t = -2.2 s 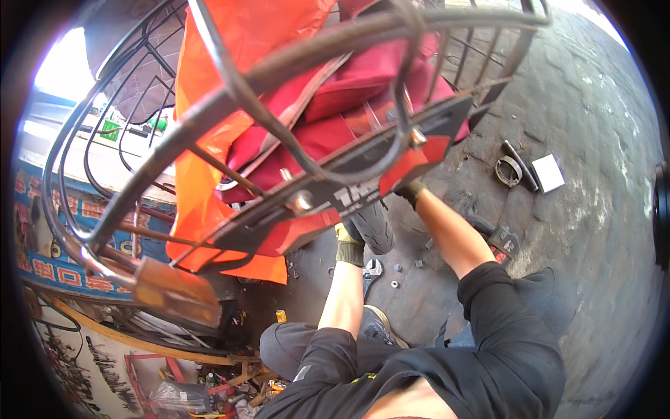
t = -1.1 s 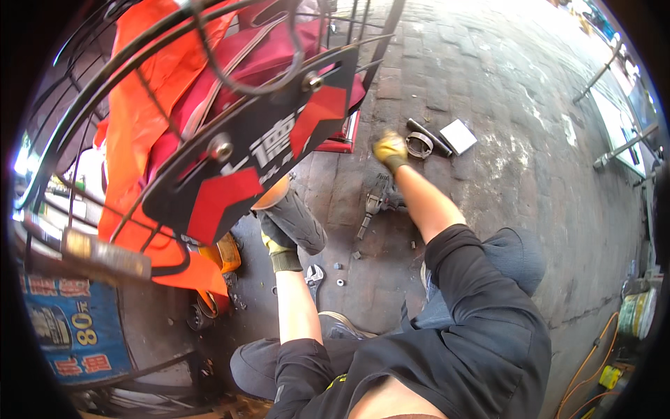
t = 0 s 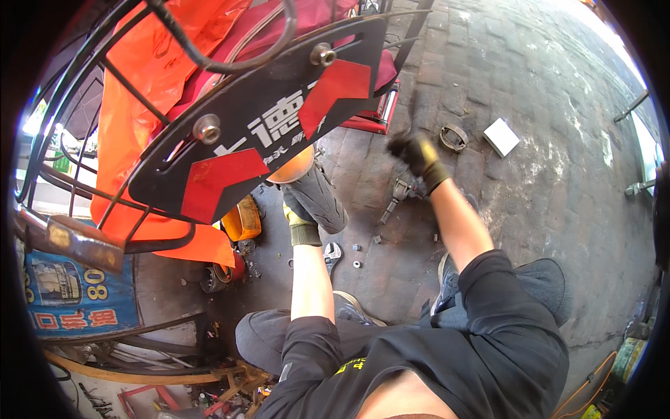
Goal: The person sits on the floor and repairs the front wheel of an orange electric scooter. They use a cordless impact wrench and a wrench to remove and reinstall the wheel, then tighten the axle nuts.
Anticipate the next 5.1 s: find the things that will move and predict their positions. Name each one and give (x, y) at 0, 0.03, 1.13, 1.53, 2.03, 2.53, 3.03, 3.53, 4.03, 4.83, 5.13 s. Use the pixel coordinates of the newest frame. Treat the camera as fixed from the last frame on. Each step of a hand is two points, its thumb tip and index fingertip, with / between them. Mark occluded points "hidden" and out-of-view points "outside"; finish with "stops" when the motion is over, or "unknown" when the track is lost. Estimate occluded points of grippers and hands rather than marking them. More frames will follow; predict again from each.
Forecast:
black metal tube: (406, 131) (392, 136) (364, 147) (344, 158) (345, 173) (355, 167) (371, 203) (362, 194) stops
small steel axle nut: (357, 264) (357, 264) (357, 264) (357, 264) (357, 264) (357, 264) (357, 264) (318, 230) (272, 188) hidden hidden
left hand: (283, 177)/(302, 163) (285, 176)/(304, 162) (284, 185)/(298, 174) (286, 185)/(299, 174) (292, 179)/(298, 167) (288, 207)/(292, 206) (347, 256)/(345, 259) (347, 253)/(342, 262) (257, 192)/(263, 183) (263, 191)/(274, 188) (268, 184)/(280, 189)
right hand: (397, 149)/(392, 148) (383, 162)/(378, 163) (336, 170)/(332, 164) (326, 175)/(323, 166) (342, 202)/(338, 198) (361, 195)/(364, 193) (363, 186)/(367, 180) (358, 187)/(358, 177) (336, 148)/(330, 155) (341, 157)/(338, 156) (343, 163)/(338, 158)

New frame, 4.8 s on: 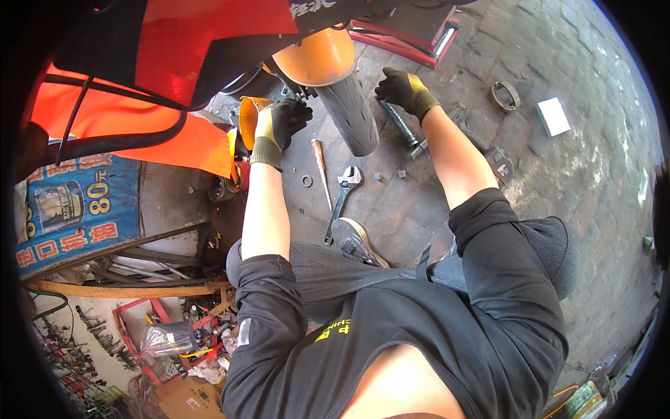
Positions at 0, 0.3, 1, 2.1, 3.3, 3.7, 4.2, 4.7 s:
cordless impact wrench: (477, 144) (477, 144) (477, 144) (477, 144) (477, 144) (466, 138) (476, 130) (439, 80)
long steel socket: (418, 151) (418, 151) (418, 151) (418, 151) (418, 151) (418, 151) (426, 112) (380, 63)
left hand: (289, 100)/(302, 99) (295, 93)/(308, 100) (289, 105)/(302, 104) (298, 96)/(310, 105) (294, 93)/(310, 100) (295, 85)/(312, 96) (298, 86)/(309, 95) (291, 92)/(302, 91)
right hand: (381, 80)/(377, 79) (382, 87)/(378, 80) (388, 74)/(382, 81) (382, 86)/(381, 87) (409, 78)/(415, 88) (462, 148)/(471, 141) (470, 142)/(472, 139) (432, 93)/(435, 82)

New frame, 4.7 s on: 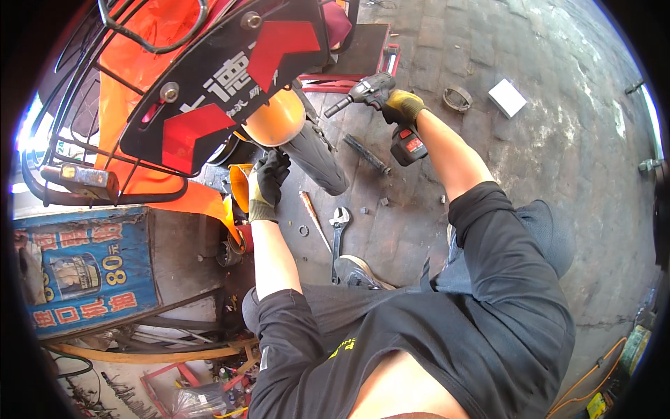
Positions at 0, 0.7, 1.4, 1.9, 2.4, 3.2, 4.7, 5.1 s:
cordless impact wrench: (389, 107) (381, 102) (379, 107) (375, 103) stops
adjustable wrench: (337, 241) (337, 241) (337, 241) (337, 241) (338, 226) (269, 208) (299, 198) (299, 198)
left hand: (269, 153)/(278, 150) (277, 154)/(283, 153) (281, 158)/(283, 155) (279, 158)/(275, 156) (343, 228)/(333, 227) (284, 189)/(280, 191) (298, 176)/(299, 178) (299, 177)/(300, 177)
right hand: (391, 120)/(392, 110) (379, 115)/(380, 102) (367, 109)/(365, 110) (357, 117)/(376, 108) (361, 116)/(378, 115) (359, 115)/(375, 110) (364, 108)/(374, 108) (364, 110)/(375, 106)

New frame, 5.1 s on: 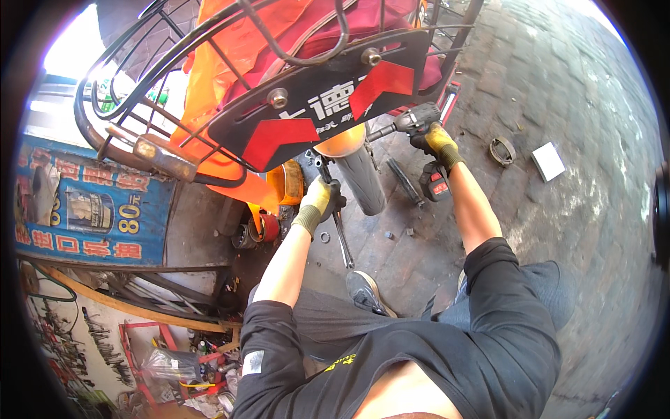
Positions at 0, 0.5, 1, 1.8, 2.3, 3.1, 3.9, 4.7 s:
cordless impact wrench: (426, 138) (426, 138) (426, 139) (426, 138) (427, 140) (471, 172) (474, 195) (474, 195)
adjustable wrench: (333, 207) (333, 208) (333, 208) (334, 209) (332, 205) (300, 230) (332, 237) (356, 260)
black metal tube: (406, 182) (406, 182) (406, 182) (406, 182) (406, 182) (406, 182) (406, 182) (400, 162)
long steel socket: (381, 132) (379, 132) (379, 132) (378, 131) (374, 136) (366, 142) stops
left hand: (337, 186)/(337, 187) (337, 185)/(336, 188) (337, 183)/(337, 187) (337, 182)/(337, 186) (338, 192)/(333, 199) (319, 226)/(318, 226) (328, 248)/(328, 242) (345, 246)/(346, 246)
right hand: (414, 140)/(425, 139) (413, 140)/(425, 139) (413, 141)/(424, 140) (414, 138)/(424, 141) (416, 150)/(423, 141) (465, 179)/(469, 179) (378, 125)/(381, 136) (392, 166)/(391, 169)

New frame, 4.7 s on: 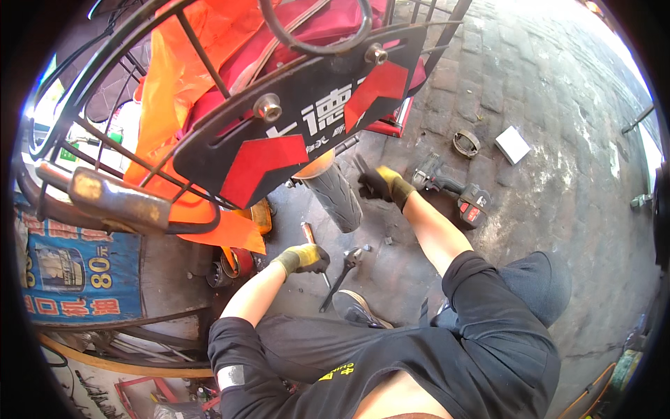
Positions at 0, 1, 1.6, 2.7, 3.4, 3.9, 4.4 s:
black metal tube: (366, 173) (368, 252) stops
scooter front wheel with orange fender: (332, 193) (334, 197) (275, 191) (283, 164) stops
black brake cable: hidden hidden (334, 130) (353, 147) (360, 144) (354, 151) (355, 151)
left hand: (325, 268)/(325, 267) (316, 249)/(313, 235) (248, 216)/(252, 188) (280, 206)/(263, 195) (331, 178)/(333, 167) (328, 162)/(336, 157) (328, 168)/(327, 163)
right hand: (359, 178)/(358, 181) (361, 203)/(354, 202) (269, 208)/(278, 211) (357, 149)/(353, 158) (369, 124)/(364, 129) (366, 149)/(358, 139) (371, 129)/(366, 127)

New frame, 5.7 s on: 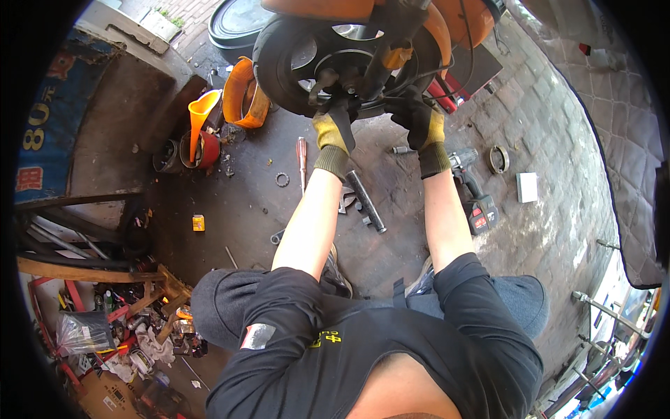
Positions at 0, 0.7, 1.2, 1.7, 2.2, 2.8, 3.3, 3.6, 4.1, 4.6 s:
black brake cable: (389, 102) (379, 100) (390, 97) (403, 96) stops
left hand: (347, 100)/(348, 94) (345, 109)/(344, 95) (317, 99)/(326, 92) (271, 156)/(272, 151) (353, 158)/(352, 154) (400, 151)/(402, 147) (379, 173)/(381, 159) (388, 160)/(397, 121) (356, 170)/(357, 162) (341, 170)/(343, 158)
right hand: (403, 102)/(393, 94) (389, 97)/(379, 91) (394, 144)/(397, 161) (371, 147)/(376, 167) (508, 154)/(505, 165) (463, 167)/(462, 168) (483, 163)/(479, 178) (462, 139)/(454, 165) (479, 123)/(484, 127) (470, 118)/(469, 118)

